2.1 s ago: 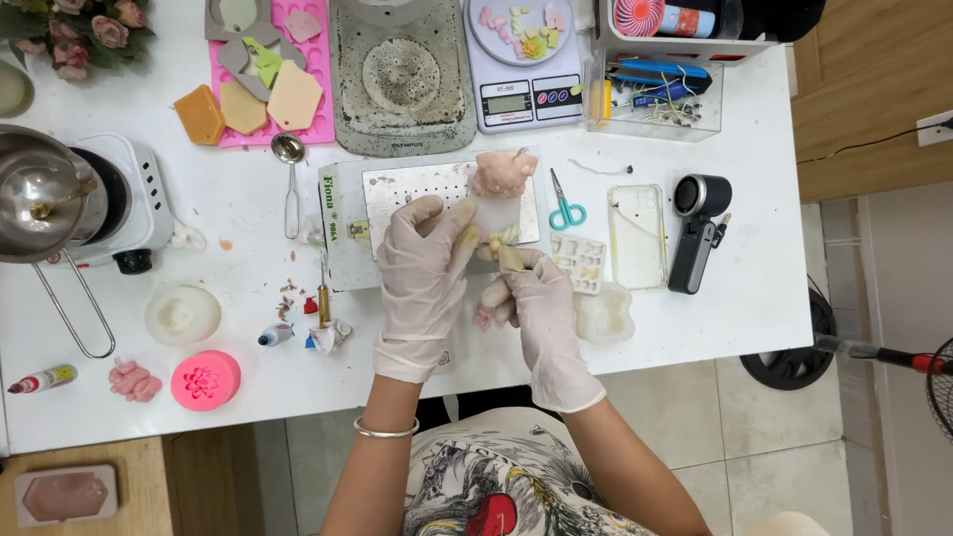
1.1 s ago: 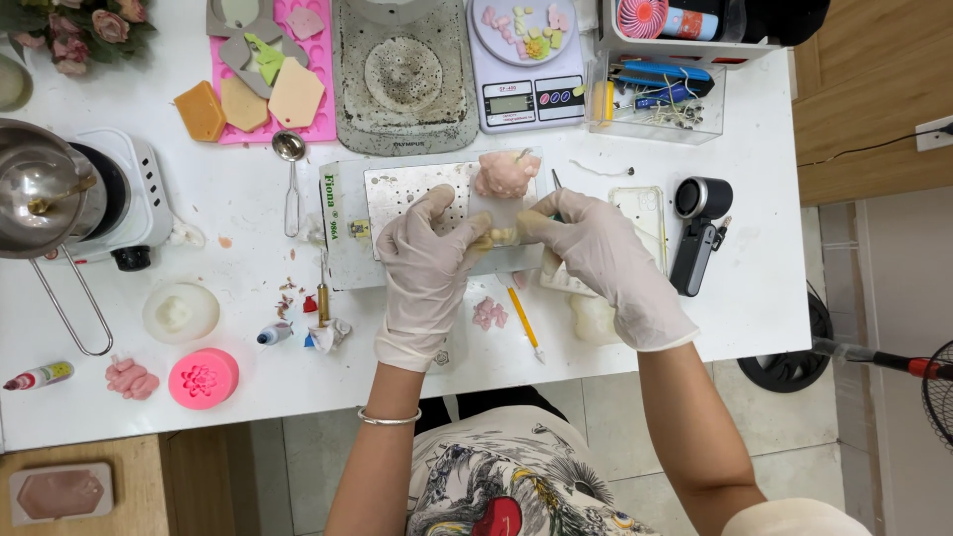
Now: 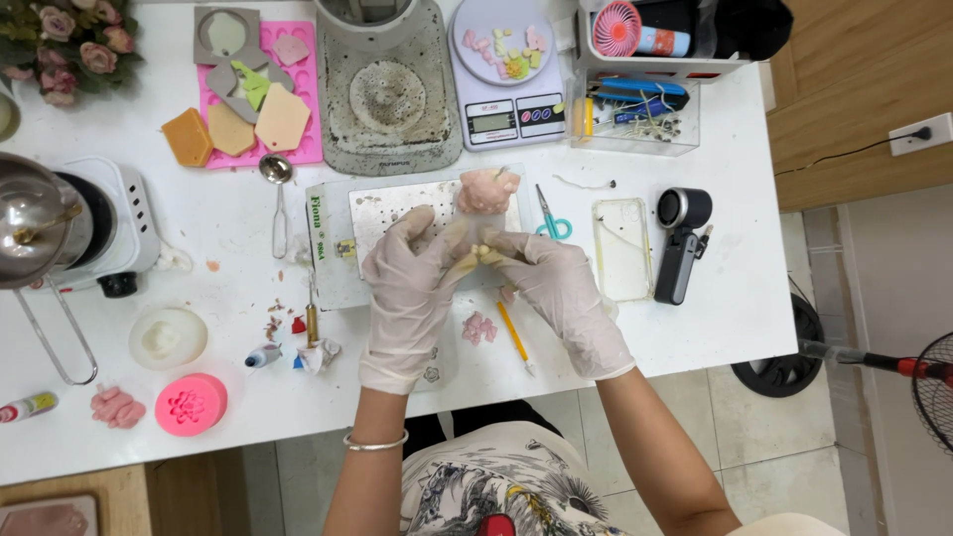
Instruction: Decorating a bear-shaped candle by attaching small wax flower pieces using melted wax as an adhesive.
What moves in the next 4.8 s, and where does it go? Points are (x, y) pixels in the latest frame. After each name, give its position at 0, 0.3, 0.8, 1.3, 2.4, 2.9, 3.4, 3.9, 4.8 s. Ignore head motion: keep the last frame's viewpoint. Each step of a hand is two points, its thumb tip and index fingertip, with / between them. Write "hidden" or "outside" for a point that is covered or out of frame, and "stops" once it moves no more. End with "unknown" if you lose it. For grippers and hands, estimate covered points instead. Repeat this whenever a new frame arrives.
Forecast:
small pale yellow wax piece: (484, 252) (573, 173) (537, 29) (502, 19) hidden hidden hidden hidden hidden
left hand: (471, 264)/(456, 227) (432, 282)/(407, 238) (390, 323)/(375, 295) (347, 342)/(353, 332) (384, 318)/(373, 293) (367, 346)/(357, 325) (384, 308)/(366, 281) (393, 289)/(382, 258) (371, 322)/(366, 301)
right hand: (491, 261)/(489, 243) (579, 181)/(580, 173) (543, 32)/(543, 24) (513, 16)/(520, 14) (548, 27)/(564, 46) (480, 28)/(498, 29) (530, 28)/(547, 40) (528, 30)/(543, 44) (493, 73)/(483, 52)

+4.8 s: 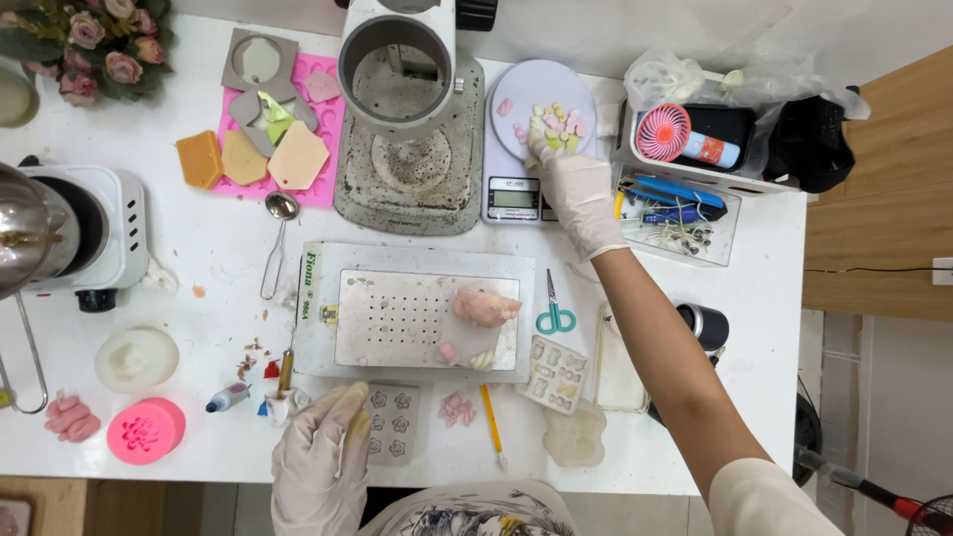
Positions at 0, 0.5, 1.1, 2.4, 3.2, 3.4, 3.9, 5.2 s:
pink bear candle on a pale base: (482, 316) (482, 316) (482, 316) (482, 316) (447, 329) (434, 306) stops
small pink wax piece: hidden hidden hidden (461, 342) (461, 342) (433, 362) hidden (23, 368)
thin teal craft tool: hidden (620, 327) (533, 360) (563, 372) (509, 363) (519, 377) hidden (93, 314)
left hand: (357, 415)/(355, 389) (421, 376)/(415, 348) (447, 375)/(443, 349) (427, 366)/(432, 332) (413, 382)/(404, 340) (416, 400)/(409, 389) (432, 312)/(430, 300) outside
right hand: (541, 159)/(534, 134) (562, 343)/(563, 321) (489, 387)/(478, 355) (547, 370)/(553, 335) (481, 364)/(490, 333) (494, 378)/(504, 341) (541, 431)/(537, 404) (51, 332)/(82, 293)

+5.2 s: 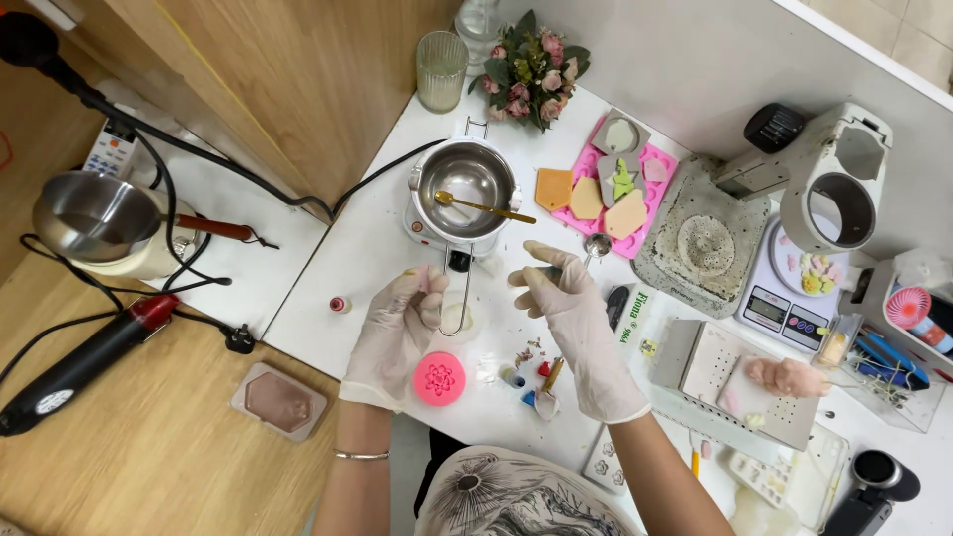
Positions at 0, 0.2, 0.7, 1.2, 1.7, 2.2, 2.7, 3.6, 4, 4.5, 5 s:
small pink wax piece: (423, 278) (423, 295) hidden hidden hidden hidden (405, 247) (480, 191) (490, 194) (490, 209) (543, 240)
steel melting pot with wire handle: (465, 191) (465, 191) (465, 191) (481, 199) (505, 203) (478, 198) (474, 190) stops
long gold spoon: (484, 207) (484, 207) (488, 205) (525, 193) (544, 221) (550, 212) (553, 197) (555, 187) (561, 183) (564, 176) (505, 215)
thin teal craft tool: (551, 272) (566, 257) hidden hidden hidden hidden hidden hidden hidden hidden hidden
left hand: (414, 277)/(426, 274) (415, 293)/(429, 288) (468, 308)/(477, 284) (505, 313)/(501, 311) (523, 321)/(516, 311) (487, 295)/(494, 292) (390, 249)/(400, 246) (459, 188)/(477, 178) (474, 190)/(489, 197) (477, 207)/(492, 211) (530, 237)/(549, 242)
right hand: (529, 273)/(531, 251) (536, 247)/(552, 230) (524, 196)/(527, 200) (553, 182)/(531, 188) (595, 202)/(568, 213) (609, 197)/(580, 206) (624, 176)/(586, 190) (636, 169)/(591, 179) (638, 170)/(596, 179) (632, 161)/(596, 171) (541, 201)/(533, 201)

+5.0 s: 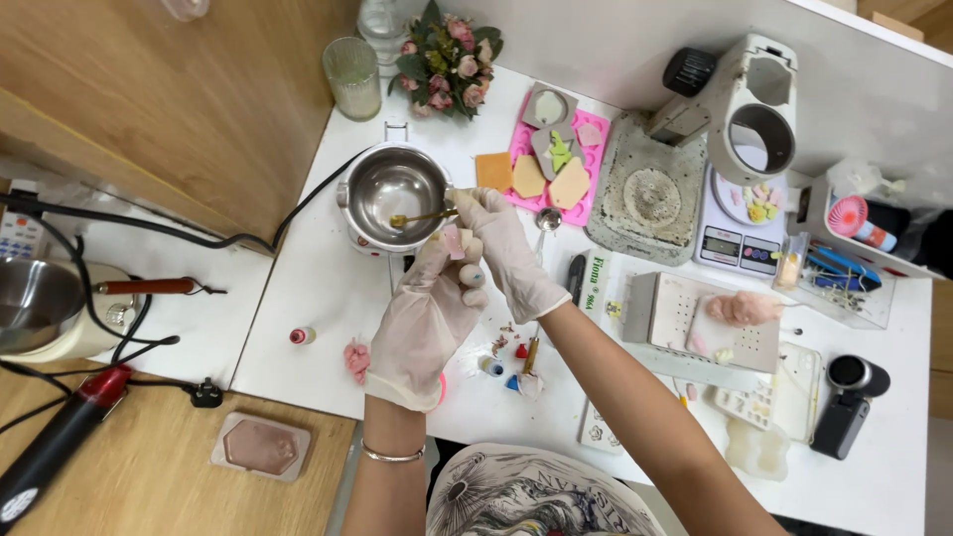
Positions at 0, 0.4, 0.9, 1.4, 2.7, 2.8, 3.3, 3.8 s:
small pink wax piece: (453, 241) (550, 264) (695, 352) hidden (703, 360) stops
left hand: (439, 240)/(461, 241) (551, 259)/(564, 266) (713, 357)/(700, 360) (722, 371)/(724, 356) (733, 355)/(723, 321) (697, 348)/(677, 315) (597, 382)/(584, 353) (650, 398)/(622, 343)
right hand: (460, 194)/(453, 195) (633, 305)/(616, 285) (856, 465)/(815, 439) (883, 474)/(836, 448) (812, 449)/(812, 429) (767, 422)/(799, 405) (712, 401)/(741, 374) (747, 459)/(754, 438)

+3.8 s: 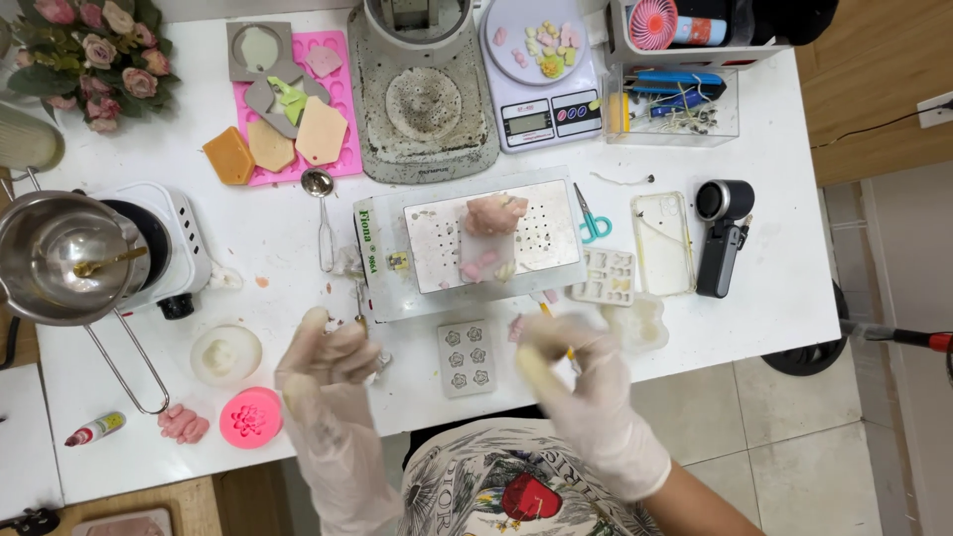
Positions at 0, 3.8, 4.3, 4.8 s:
right hand: (517, 360)/(518, 335) (541, 60)/(555, 57) (538, 43)/(550, 50) (532, 40)/(543, 42)

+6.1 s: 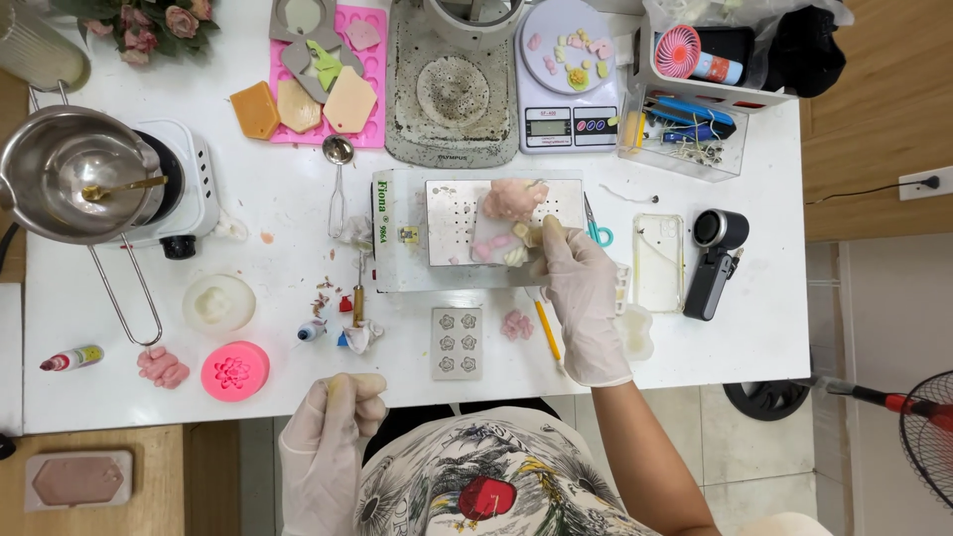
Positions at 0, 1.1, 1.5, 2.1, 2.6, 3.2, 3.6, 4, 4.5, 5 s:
small cream wax flower piece: (523, 231) (557, 237) (526, 236) (253, 331) (119, 336) hidden hidden hidden hidden (19, 253)
steel melting pot with wire handle: (77, 174) (77, 174) (77, 174) (77, 174) (77, 174) (77, 174) (114, 183) (103, 176) (81, 179) (17, 181)
long gold spoon: (124, 186) (124, 186) (124, 186) (124, 186) (140, 193) (99, 189) (144, 155) (199, 165) (189, 148) (127, 128)
thin teal craft tool: hidden hidden hidden (318, 304) (196, 169) hidden hidden hidden hidden hidden
left hand: (345, 384)/(376, 386) (574, 402)/(547, 401) (451, 404)/(434, 411) (259, 344)/(263, 314) (105, 353)/(117, 335) (147, 310)/(165, 298) (204, 306)/(200, 298) (210, 312)/(194, 292) (184, 304)/(195, 294) (29, 272)/(28, 251)
right hand: (548, 222)/(532, 244) (565, 238)/(568, 224) (529, 237)/(533, 236) (271, 348)/(262, 332) (153, 189)/(179, 166) (73, 176)/(72, 176) (126, 127)/(137, 145) (203, 127)/(197, 147) (207, 107)/(190, 127) (143, 77)/(131, 102)

